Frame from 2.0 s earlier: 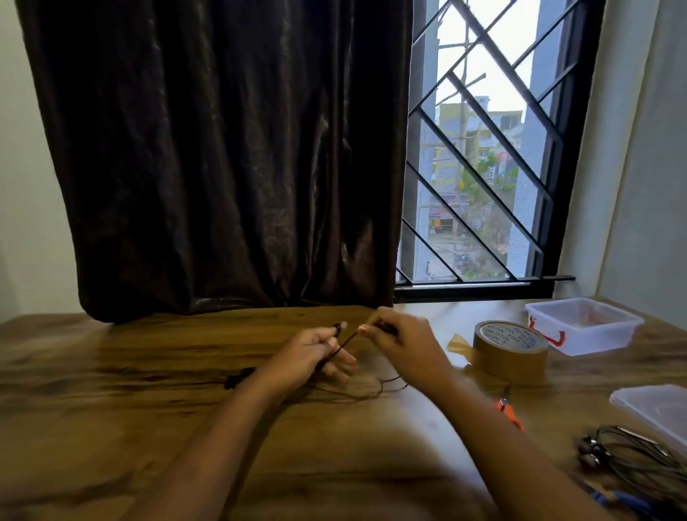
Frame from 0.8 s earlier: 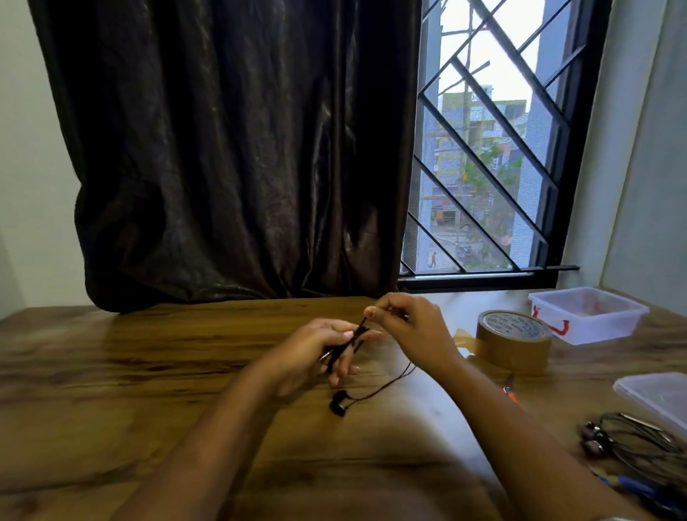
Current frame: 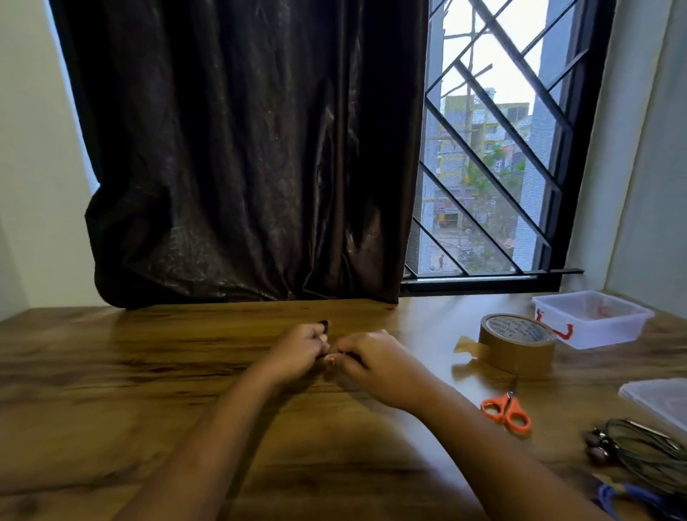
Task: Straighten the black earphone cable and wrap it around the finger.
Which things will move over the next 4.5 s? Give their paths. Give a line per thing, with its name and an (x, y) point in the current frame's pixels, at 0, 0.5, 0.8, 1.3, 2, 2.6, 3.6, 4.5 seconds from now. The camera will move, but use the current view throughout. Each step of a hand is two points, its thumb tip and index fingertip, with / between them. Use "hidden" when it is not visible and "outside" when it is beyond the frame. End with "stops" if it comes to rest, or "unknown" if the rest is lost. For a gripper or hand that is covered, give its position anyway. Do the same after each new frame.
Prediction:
black earphones: (325, 342) (359, 344) (356, 337) (344, 336) (346, 344) (345, 342) (350, 353) (347, 340)
left hand: (327, 337)/(339, 341) (358, 324)/(385, 335) (355, 314)/(371, 322) (337, 306)/(349, 316) (340, 314)/(353, 330) (339, 311)/(350, 331) (343, 322)/(351, 341) (330, 315)/(344, 332)
right hand: (326, 354)/(323, 366) (370, 309)/(367, 309) (355, 333)/(352, 322) (357, 316)/(340, 320) (343, 340)/(333, 327) (347, 342)/(344, 305) (350, 341)/(351, 326) (379, 335)/(364, 327)

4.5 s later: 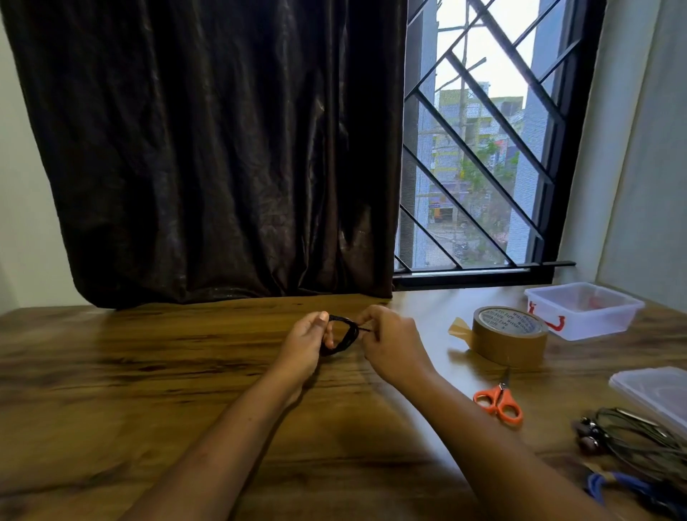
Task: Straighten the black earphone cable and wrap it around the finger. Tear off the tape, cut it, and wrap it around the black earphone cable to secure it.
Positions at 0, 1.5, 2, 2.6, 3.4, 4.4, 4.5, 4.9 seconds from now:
black earphones: (339, 335) (354, 371) stops
orange-handled scissors: (499, 400) (499, 400) (499, 400) (499, 400) (487, 374) (497, 376) (495, 382) (497, 391)
left hand: (322, 309)/(337, 327) (338, 341)/(336, 345) (451, 395)/(443, 402) (453, 372)/(458, 353) (460, 329)/(460, 329) (448, 339)/(450, 339) stops
right hand: (371, 329)/(356, 321) (370, 346)/(370, 351) (502, 388)/(503, 387) (507, 363)/(513, 358) (495, 362)/(492, 346) (504, 390)/(500, 382) (500, 391)/(498, 374) (501, 367)/(496, 351)

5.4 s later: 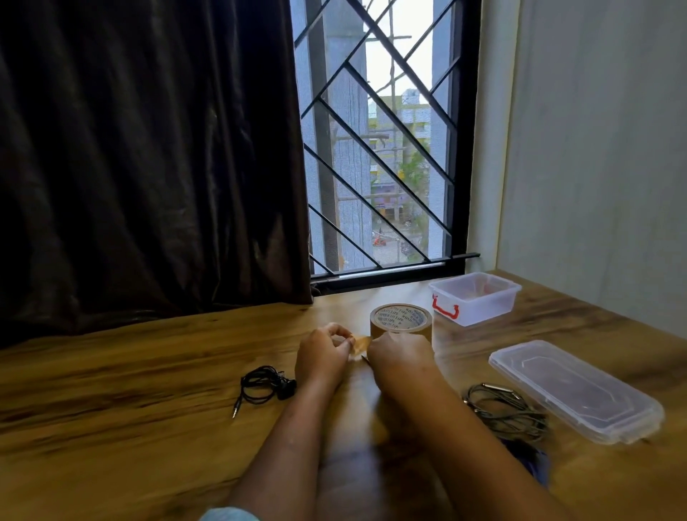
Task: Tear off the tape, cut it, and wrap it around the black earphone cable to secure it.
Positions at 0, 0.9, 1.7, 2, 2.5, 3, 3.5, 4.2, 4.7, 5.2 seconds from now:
orange-handled scissors: (368, 363) (389, 335) (388, 319) (389, 321) (389, 333) (371, 336) (375, 335) (376, 333) (371, 343) (358, 377)
small piece of brown tape: hidden hidden hidden hidden hidden hidden hidden (337, 339) (309, 310) (306, 314)
left hand: (352, 337)/(352, 336) (350, 335)/(354, 336) (360, 340)/(360, 341) (354, 343)/(355, 342) (339, 336)/(340, 335) (339, 335)/(339, 334) (336, 336)/(337, 338) (326, 332)/(331, 334) (313, 328)/(306, 306) (298, 317)/(300, 309)
right hand: (382, 360)/(380, 351) (392, 334)/(389, 309) (392, 320)/(382, 309) (397, 320)/(384, 310) (402, 333)/(392, 315) (383, 335)/(368, 331) (384, 333)/(368, 324) (388, 331)/(372, 323) (384, 348)/(367, 331) (351, 386)/(364, 371)

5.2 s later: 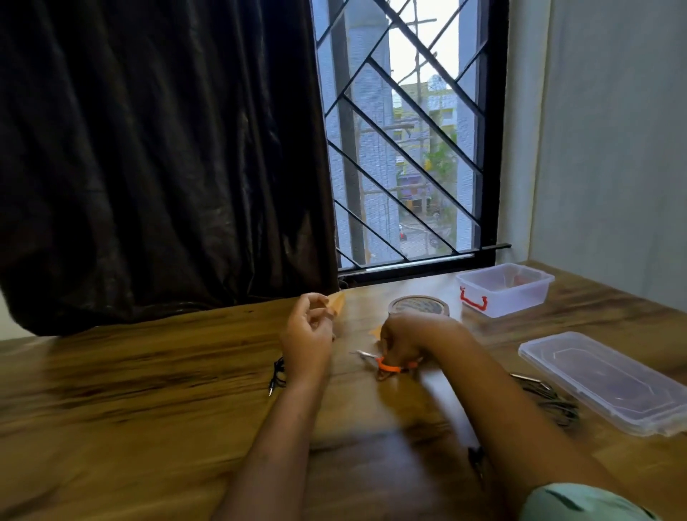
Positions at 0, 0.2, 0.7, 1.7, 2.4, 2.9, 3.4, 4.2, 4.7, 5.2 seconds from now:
black earphones: (278, 373) (278, 373) (278, 373) (278, 373) (283, 371) (285, 363) (286, 358) (289, 352) stops
small piece of brown tape: (335, 305) (296, 323) (289, 343) (289, 330) (288, 346) (289, 338) (291, 334) (290, 331) (286, 331) (287, 336)
left hand: (328, 307)/(330, 300) (288, 329)/(291, 317) (281, 344)/(287, 337) (278, 334)/(277, 316) (283, 343)/(286, 343) (285, 345)/(294, 338) (293, 340)/(283, 336) (287, 336)/(290, 320) (283, 333)/(288, 318) (287, 337)/(293, 338)
right hand: (379, 373)/(391, 359) (388, 377)/(391, 359) (394, 384)/(388, 376) (301, 323)/(294, 325) (289, 355)/(286, 342) (302, 349)/(286, 334) (306, 345)/(291, 333) (302, 345)/(287, 321) (299, 346)/(291, 290) (308, 342)/(284, 289)

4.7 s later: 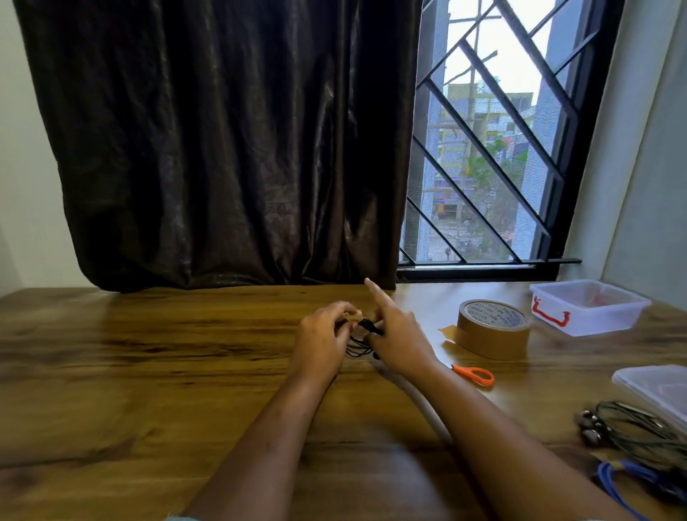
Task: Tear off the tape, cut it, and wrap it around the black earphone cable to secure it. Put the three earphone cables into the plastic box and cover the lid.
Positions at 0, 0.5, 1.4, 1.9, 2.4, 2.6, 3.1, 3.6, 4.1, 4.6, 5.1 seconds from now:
black earphones: (361, 338) (362, 339) (354, 343) (357, 347) (366, 354) (367, 363) (449, 412) (510, 449) (517, 457) stops
left hand: (352, 319)/(358, 305) (353, 324)/(359, 326) (359, 326)/(370, 333) (354, 325)/(366, 332) (362, 324)/(371, 337) (370, 328)/(378, 343) (459, 387)/(459, 390) (471, 420)/(498, 413) (522, 356)/(537, 343) (545, 318)/(540, 301) (539, 321)/(537, 302)
right hand: (365, 335)/(363, 276) (376, 333)/(360, 273) (378, 334)/(348, 315) (354, 336)/(351, 325) (361, 338)/(360, 329) (370, 342)/(369, 337) (465, 380)/(458, 391) (580, 447)/(561, 393) outside/(664, 380) (611, 350)/(610, 312) (599, 329)/(591, 318)

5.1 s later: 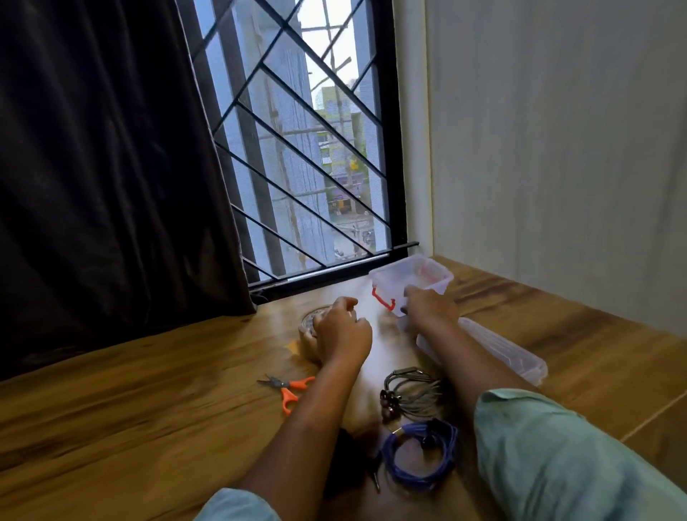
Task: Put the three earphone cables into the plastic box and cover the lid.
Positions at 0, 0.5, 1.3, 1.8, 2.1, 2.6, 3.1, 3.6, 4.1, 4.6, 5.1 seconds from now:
black earphones: (346, 462) (346, 462) (346, 462) (346, 462) (324, 443) (318, 403) (199, 441) (200, 449) (190, 456) stops
clear plastic box with red handles: (410, 284) (351, 291) (163, 487) (169, 488) (177, 495) (187, 487) (174, 502) (176, 500) (169, 504) stops
olive green earphones: (412, 394) (412, 394) (412, 394) (412, 394) (412, 394) (412, 394) (412, 394) (412, 394) (411, 392) (409, 390) (375, 355)
left hand: (356, 317)/(355, 299) (313, 284)/(296, 266) outside/(84, 476) outside/(61, 478) outside/(83, 474) outside/(95, 473) outside/(83, 471) outside/(91, 473) (212, 513)/(194, 471) (394, 384)/(376, 385) (348, 345)/(346, 350)
right hand: (412, 307)/(408, 297) (329, 316)/(334, 308) outside (280, 452)/(263, 408) (339, 434)/(331, 412) (330, 384)/(331, 381) (176, 424)/(174, 435) (185, 452)/(182, 437) (352, 374)/(340, 368) (439, 386)/(448, 377) (402, 358)/(398, 355)

